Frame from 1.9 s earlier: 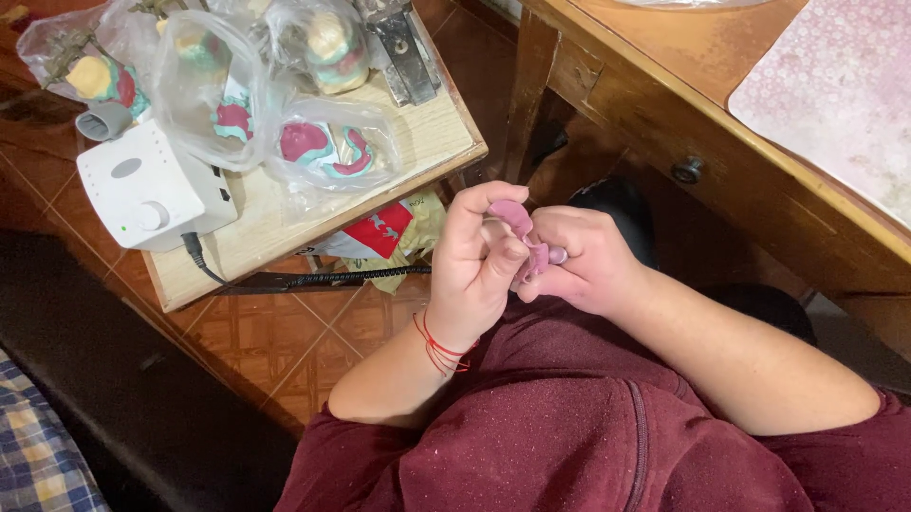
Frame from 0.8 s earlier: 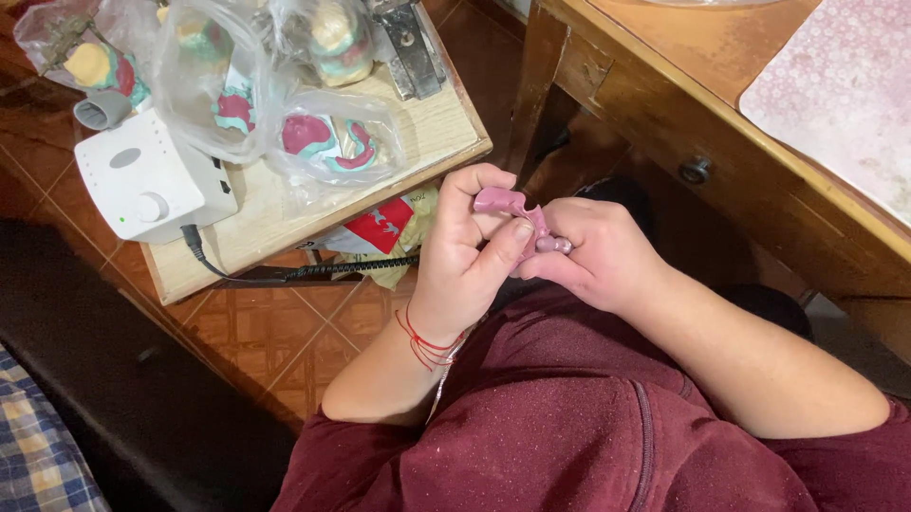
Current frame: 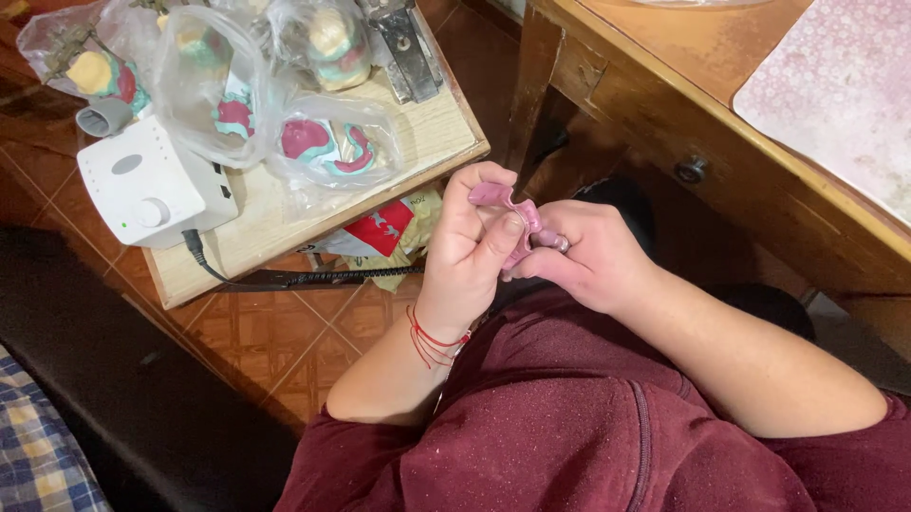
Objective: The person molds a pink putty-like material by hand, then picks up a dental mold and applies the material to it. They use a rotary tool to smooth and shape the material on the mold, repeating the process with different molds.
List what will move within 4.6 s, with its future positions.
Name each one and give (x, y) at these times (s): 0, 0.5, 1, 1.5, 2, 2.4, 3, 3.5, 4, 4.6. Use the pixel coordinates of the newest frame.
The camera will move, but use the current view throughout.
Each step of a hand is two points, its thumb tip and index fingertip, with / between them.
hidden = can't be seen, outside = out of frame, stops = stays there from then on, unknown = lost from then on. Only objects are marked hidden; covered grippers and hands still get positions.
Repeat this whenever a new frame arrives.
pink U-shaped denture base plate: (518, 216) (520, 218) (523, 223) (528, 230) (521, 219) (517, 215) (503, 210) (497, 204) (524, 211) (506, 247)
corded rotary handpiece with pink bur: (557, 242) (558, 242) (556, 249) (562, 252) (553, 251) (552, 248) (552, 240) (551, 242) (584, 241) (554, 255)
left hand: (512, 213)/(506, 178) (515, 214)/(515, 176) (515, 221)/(520, 185) (523, 230)/(533, 193) (520, 219)/(521, 181) (517, 218)/(510, 180) (506, 216)/(492, 183) (501, 211)/(490, 177) (527, 222)/(508, 157) (514, 252)/(511, 224)
right hand: (500, 263)/(543, 259) (510, 267)/(550, 253) (506, 276)/(543, 257) (507, 285)/(551, 261) (503, 269)/(540, 260) (503, 258)/(536, 256) (510, 239)/(559, 249) (514, 233)/(558, 248) (520, 251)/(532, 246) (515, 297)/(547, 262)

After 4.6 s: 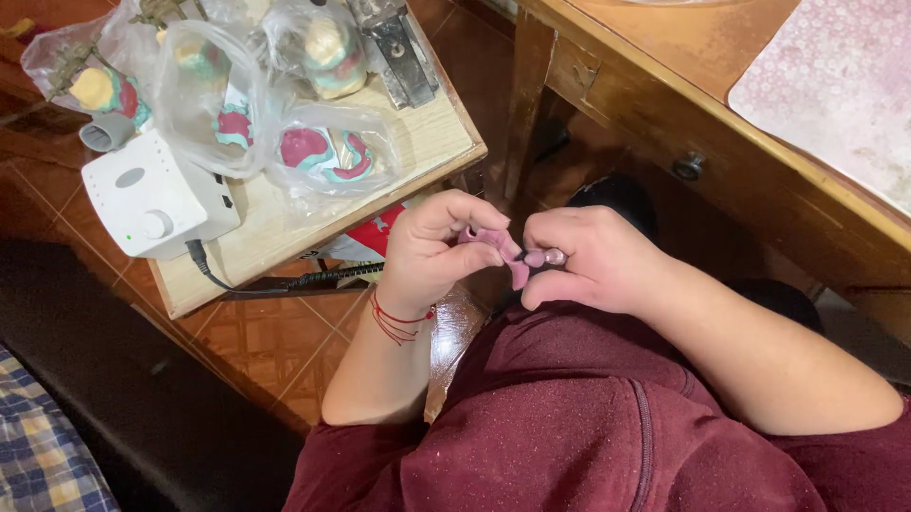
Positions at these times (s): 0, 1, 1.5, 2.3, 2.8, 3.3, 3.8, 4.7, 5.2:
pink U-shaped denture base plate: (504, 250) (512, 259) (519, 253) (517, 242) (521, 242) (530, 235) (519, 246) (518, 242) (518, 239)
corded rotary handpiece with pink bur: (552, 257) (554, 262) (556, 260) (553, 253) (560, 252) (569, 236) (573, 241) (572, 236) (568, 233)
left hand: (511, 256)/(508, 227) (523, 267)/(534, 219) (522, 254)/(510, 216) (522, 244)/(505, 210) (532, 248)/(517, 209) (532, 241)/(524, 199) (528, 251)/(511, 250) (527, 247)/(511, 243) (521, 241)/(509, 242)
right hand: (514, 300)/(546, 265) (515, 304)/(552, 268) (506, 293)/(555, 274) (515, 270)/(550, 281) (507, 275)/(566, 264) (512, 266)/(569, 251) (521, 239)/(566, 248) (525, 229)/(564, 238) (526, 218)/(562, 237)

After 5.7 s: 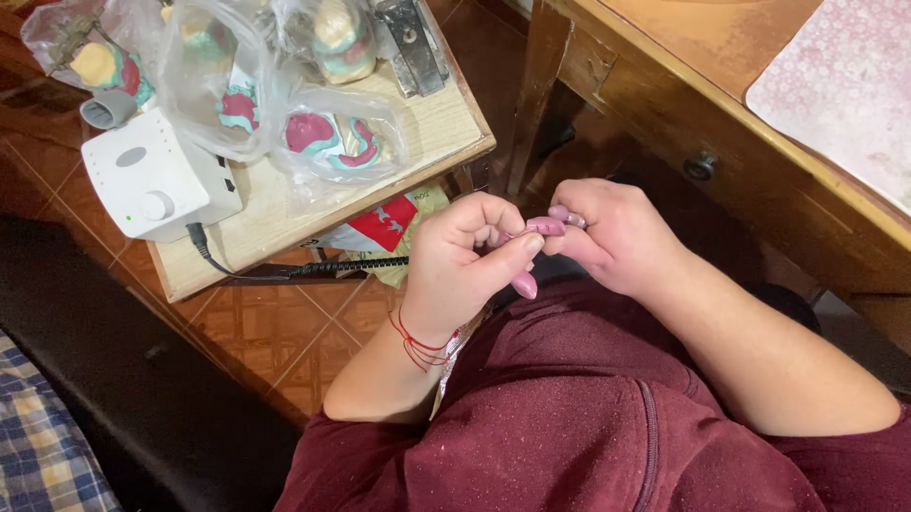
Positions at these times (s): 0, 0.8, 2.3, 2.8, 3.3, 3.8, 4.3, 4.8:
pink U-shaped denture base plate: (534, 233) (544, 249) (553, 262) (551, 261) (550, 258) (543, 257) (541, 255) (546, 230)
corded rotary handpiece with pink bur: (572, 219) (601, 219) (592, 225) (592, 225) (586, 237) (587, 229) (612, 222) (631, 248)
left hand: (538, 242)/(527, 236) (568, 293)/(557, 186) (574, 320)/(569, 209) (572, 322)/(568, 207) (570, 318)/(558, 200) (566, 311)/(555, 194) (568, 290)/(562, 193) (536, 230)/(540, 210)
right hand: (531, 227)/(564, 227) (550, 211)/(563, 226) (541, 267)/(578, 233) (539, 266)/(592, 235) (535, 252)/(559, 247) (565, 227)/(579, 241) (557, 225)/(575, 213) (553, 238)/(556, 226)

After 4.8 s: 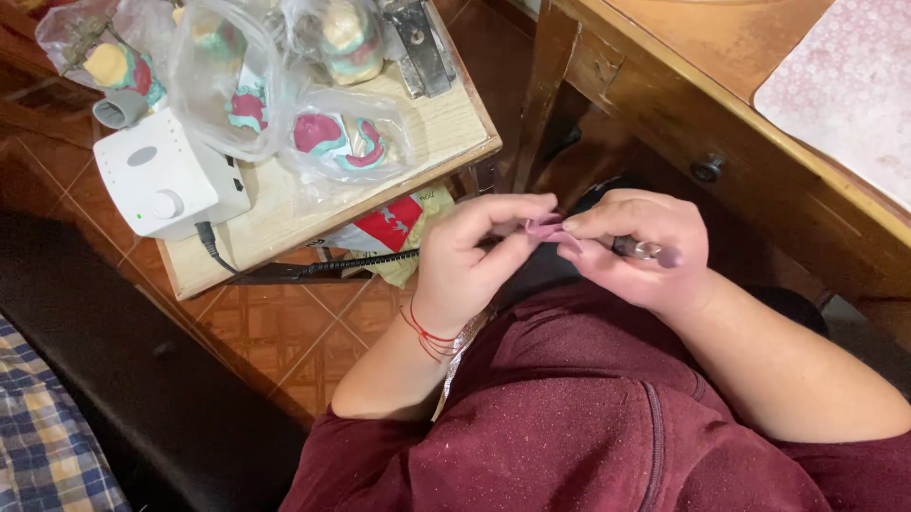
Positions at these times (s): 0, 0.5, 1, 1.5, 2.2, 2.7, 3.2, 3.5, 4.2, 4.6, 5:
pink U-shaped denture base plate: (549, 230) (518, 221) (527, 217) (565, 233) (543, 239) (500, 217) (515, 232) (515, 227) (448, 209) (179, 125) (220, 105)
corded rotary handpiece with pink bur: (635, 249) (624, 242) (633, 249) (608, 257) (614, 251) (585, 242) (559, 261) (561, 256) (599, 208) (600, 196) (599, 192)
left hand: (540, 230)/(544, 210) (514, 220)/(526, 228) (535, 242)/(522, 175) (518, 246)/(542, 224) (519, 258)/(559, 259) (512, 258)/(519, 227) (540, 272)/(535, 242) (544, 265)/(538, 239) (469, 236)/(463, 230) (226, 114)/(232, 110) (273, 107)/(261, 91)
right hand: (556, 238)/(560, 226) (550, 251)/(555, 215) (552, 255)/(556, 236) (552, 260)/(550, 257) (553, 283)/(558, 286) (537, 254)/(558, 257) (517, 273)/(563, 277) (523, 269)/(571, 274) (559, 222)/(599, 232) (562, 207)/(598, 227) (560, 204)/(592, 225)

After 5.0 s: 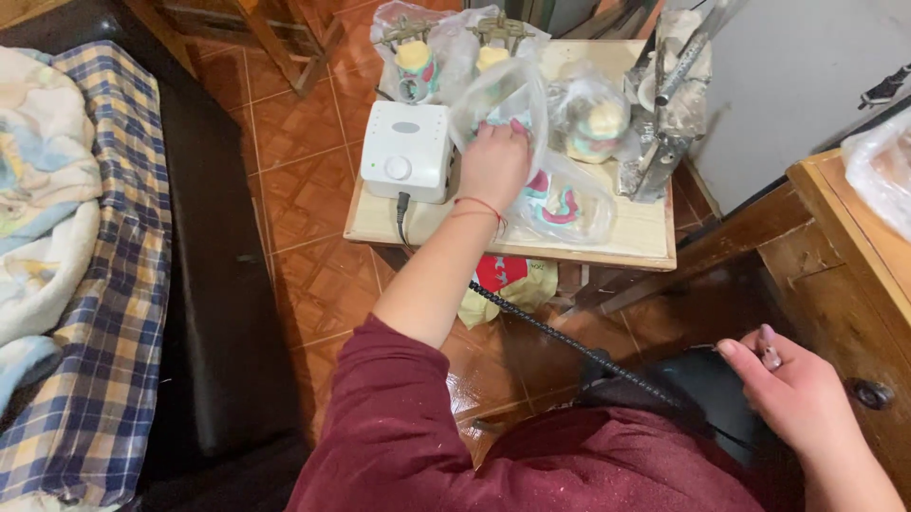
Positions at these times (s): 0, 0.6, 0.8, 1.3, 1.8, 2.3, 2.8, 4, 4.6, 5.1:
pink U-shaped denture base plate: (514, 128) hidden hidden hidden hidden (741, 128) stops
corded rotary handpiece with pink bur: (769, 354) (774, 357) (774, 358) (774, 360) (894, 384) outside outside outside outside outside
left hand: (517, 143)/(515, 128) (529, 134)/(520, 136) (516, 135)/(521, 128) (510, 139)/(516, 141) (593, 141)/(609, 118) outside outside outside outside outside
right hand: (723, 344)/(745, 378) (728, 345)/(750, 380) (727, 348)/(753, 379) (729, 350)/(752, 381) (822, 361)/(844, 383) outside outside outside outside outside

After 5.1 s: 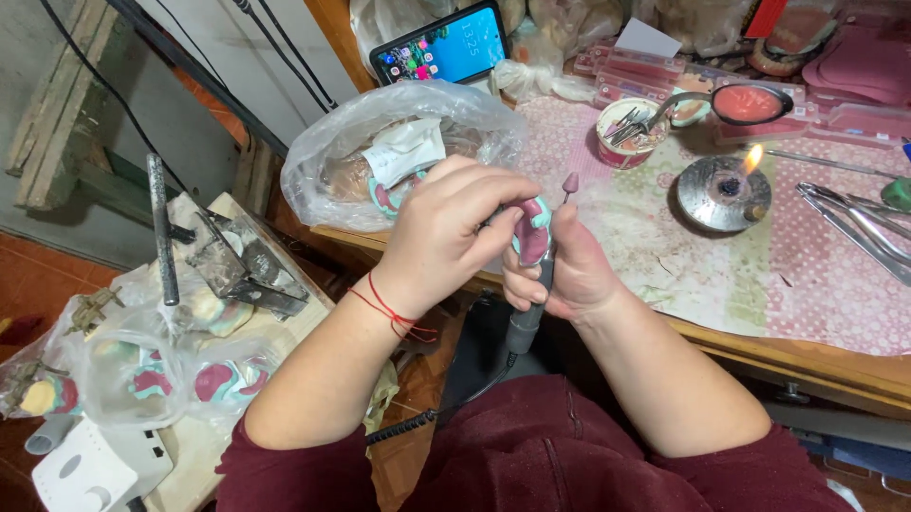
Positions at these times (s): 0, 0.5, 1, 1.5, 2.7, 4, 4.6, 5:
corded rotary handpiece with pink bur: (538, 282) (535, 276) (540, 271) (556, 245) (543, 252) (520, 292) (526, 292) (530, 290)
teal dental mold with pink palate plate: (530, 230) (530, 233) (537, 217) (546, 218) (539, 236) (556, 233) (557, 237) (547, 241)
left hand: (519, 208)/(540, 190) (519, 211)/(527, 201) (561, 253)/(512, 225) (550, 252)/(532, 237) (547, 265)/(529, 207) (523, 242)/(525, 205) (525, 242)/(523, 212) (518, 247)/(521, 207)
right hand: (573, 209)/(501, 246) (565, 210)/(503, 238) (574, 209)/(521, 213) (574, 228)/(524, 189) (560, 238)/(520, 256) (584, 221)/(509, 277) (604, 232)/(532, 264) (597, 238)/(541, 288)

